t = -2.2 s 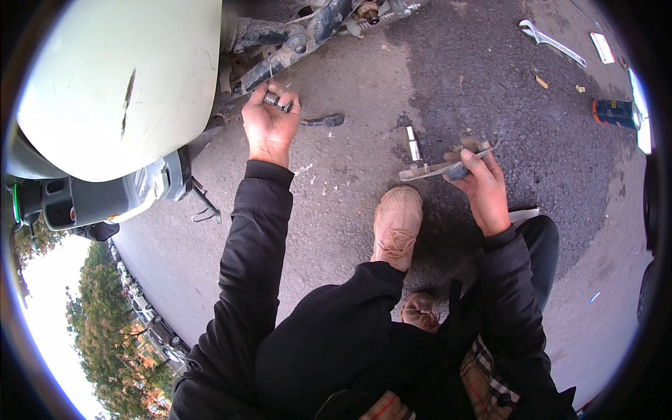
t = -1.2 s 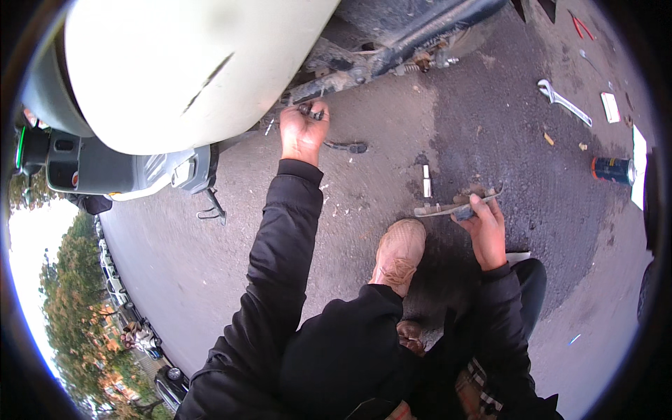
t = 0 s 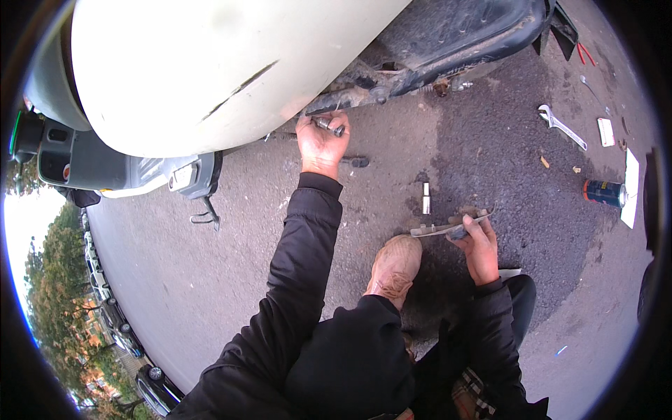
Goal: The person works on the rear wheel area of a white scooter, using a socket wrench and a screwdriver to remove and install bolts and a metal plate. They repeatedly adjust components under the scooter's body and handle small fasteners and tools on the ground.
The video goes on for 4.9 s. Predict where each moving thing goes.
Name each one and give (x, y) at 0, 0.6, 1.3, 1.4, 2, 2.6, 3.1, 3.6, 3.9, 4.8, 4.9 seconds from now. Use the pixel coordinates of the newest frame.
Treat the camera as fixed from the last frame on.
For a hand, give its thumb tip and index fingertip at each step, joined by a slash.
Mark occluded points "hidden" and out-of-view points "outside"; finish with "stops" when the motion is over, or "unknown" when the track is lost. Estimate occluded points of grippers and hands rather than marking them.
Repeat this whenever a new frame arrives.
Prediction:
dirty metal plate with round black cap: (454, 228) (452, 228) (455, 225) (455, 226) (456, 225) (448, 149) (430, 96) (435, 89) (437, 82) (431, 100) (429, 98)
screwdriver with black and silver handle: (323, 124) (321, 132) (333, 126) (333, 130) (326, 126) (376, 158) (393, 143) (389, 136) (391, 133) (384, 145) (382, 140)
left hand: (309, 109)/(318, 105) (291, 108)/(316, 108) (300, 96)/(306, 91) (299, 100)/(307, 95) (292, 99)/(306, 96) (401, 148)/(406, 152) (396, 102)/(405, 106) (390, 96)/(397, 97) (392, 96)/(398, 97) (385, 113)/(390, 113) (383, 108)/(387, 109)
right hand: (468, 218)/(465, 210) (466, 218)/(463, 209) (468, 215)/(465, 207) (468, 215)/(465, 207) (471, 215)/(467, 206) (467, 135)/(462, 136) (448, 85)/(446, 86) (454, 86)/(458, 88) (457, 82)/(459, 81) (458, 105)/(457, 99) (456, 99)/(455, 93)

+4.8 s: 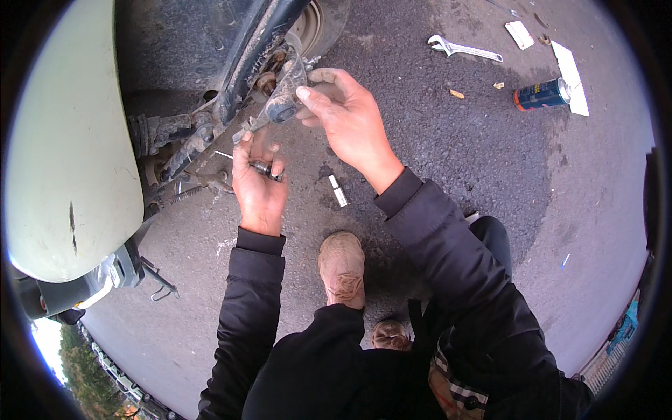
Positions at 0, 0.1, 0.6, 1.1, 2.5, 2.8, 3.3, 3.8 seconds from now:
dirty metal plate with round black cap: (281, 99) (278, 98) (277, 95) (263, 78) (280, 87) (273, 105) (276, 96) (279, 84)
screwdriver with black and silver handle: (258, 166) (255, 162) (254, 166) (253, 155) (253, 160) (243, 164) (249, 157) (253, 152)
left hand: (245, 135)/(252, 132) (240, 132)/(247, 129) (241, 132)/(248, 132) (230, 120)/(240, 110) (236, 127)/(247, 116) (225, 134)/(237, 124) (228, 125)/(238, 121) (234, 119)/(242, 115)
right hand: (303, 91)/(308, 82) (298, 87)/(303, 78) (301, 85)/(305, 81) (288, 68)/(293, 60) (305, 80)/(312, 63) (306, 103)/(312, 84) (315, 95)/(321, 77) (310, 80)/(315, 63)

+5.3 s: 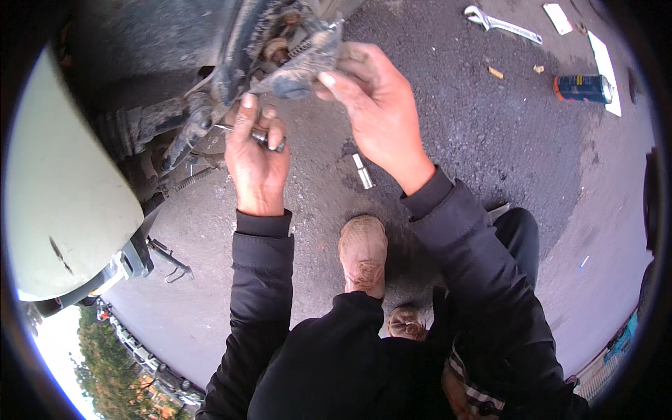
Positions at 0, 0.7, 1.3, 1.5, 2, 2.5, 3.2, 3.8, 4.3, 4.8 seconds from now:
dirty metal plate with round black cap: (296, 71) (285, 66) (273, 49) (271, 52) (264, 49) (288, 46) stops
screwdriver with black and silver handle: (257, 134) (250, 130) (254, 129) (254, 131) (257, 130) (280, 146) (311, 156) (472, 198) (444, 225) (466, 226)
left hand: (245, 99)/(251, 95) (234, 97)/(241, 93) (242, 94)/(244, 93) (242, 95)/(241, 90) (236, 94)/(247, 80) (269, 110)/(278, 92) (336, 170)/(326, 174) (443, 203)/(457, 195) (321, 165)/(331, 159) (427, 160)/(428, 149)
right hand: (328, 75)/(330, 54) (321, 74)/(323, 50) (304, 44)/(315, 28) (299, 41)/(314, 27) (292, 37)/(313, 17) (317, 51)/(338, 30) (538, 210)/(554, 173) (457, 222)/(467, 200) (445, 233)/(440, 245) (465, 233)/(456, 240)

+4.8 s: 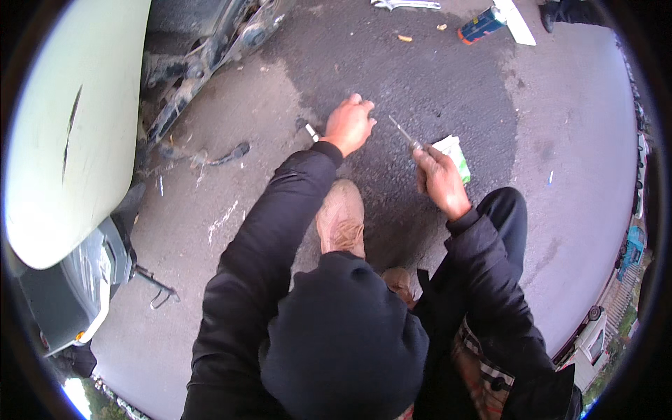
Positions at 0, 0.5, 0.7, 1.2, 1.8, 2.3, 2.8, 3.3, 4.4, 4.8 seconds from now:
screwdriver with black and silver handle: (417, 147) (413, 118) (404, 99) (393, 87) (393, 85) (348, 55) (308, 39) (295, 34) (290, 33) (288, 28)
small metal screw: hidden hidden (348, 39) (332, 43) (330, 49) (295, 8) (272, 2) (273, 9) stops
left hand: (368, 118)/(366, 110) (354, 87)/(361, 86) (333, 38)/(347, 43) (317, 38)/(334, 41) (320, 41)/(329, 48) (284, 30)/(307, 40) (251, 33)/(269, 35) (242, 34)/(261, 43) (246, 44)/(256, 46) (250, 45)/(261, 47)
right hand: (418, 152)/(414, 165) (418, 131)/(402, 127) (411, 111)/(395, 105) (399, 99)/(389, 96) (403, 92)/(389, 94) (360, 60)/(336, 70) (318, 45)/(311, 68) (302, 39)/(297, 55) (294, 26)/(286, 49) (295, 21)/(286, 42)

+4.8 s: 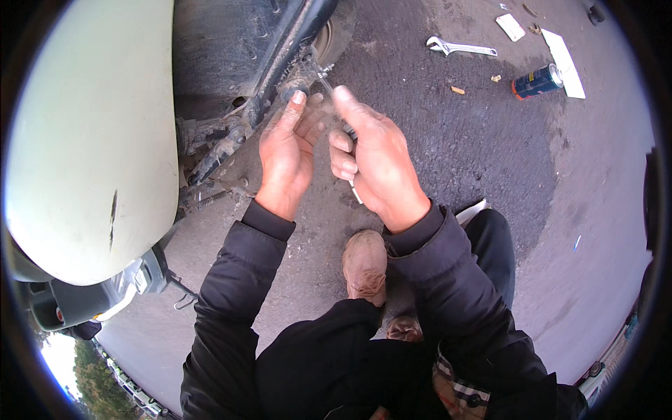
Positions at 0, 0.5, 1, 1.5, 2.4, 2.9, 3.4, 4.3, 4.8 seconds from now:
screwdriver with black and silver handle: (336, 101) (344, 105) (345, 110) (340, 100) (346, 101) (347, 104) (351, 100) (344, 105) (351, 102)
right hand: (343, 95)/(332, 117) (341, 95)/(337, 117) (348, 90)/(335, 114) (347, 88)/(335, 112) (344, 85)/(341, 101) (328, 97)/(342, 99) (349, 88)/(345, 110) (342, 89)/(341, 114) (333, 99)/(342, 116)

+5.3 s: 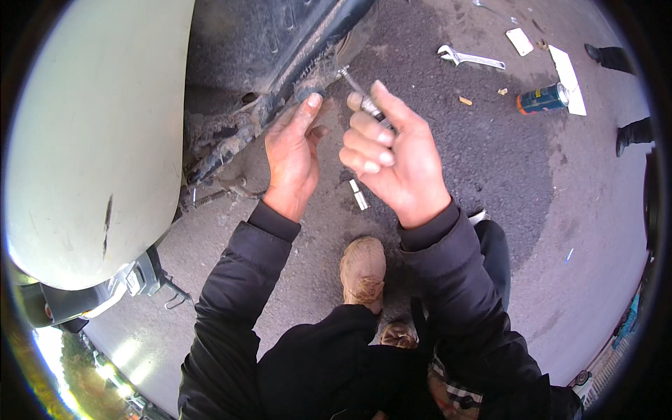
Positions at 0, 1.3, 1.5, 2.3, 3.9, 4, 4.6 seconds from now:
screwdriver with black and silver handle: (370, 105) (355, 96) (366, 106) stops
right hand: (369, 92)/(349, 108) (362, 91)/(346, 88) (370, 84)/(334, 91) (374, 88)/(335, 92) (352, 96)/(346, 104) (356, 94)/(345, 105) (361, 90)/(361, 100)

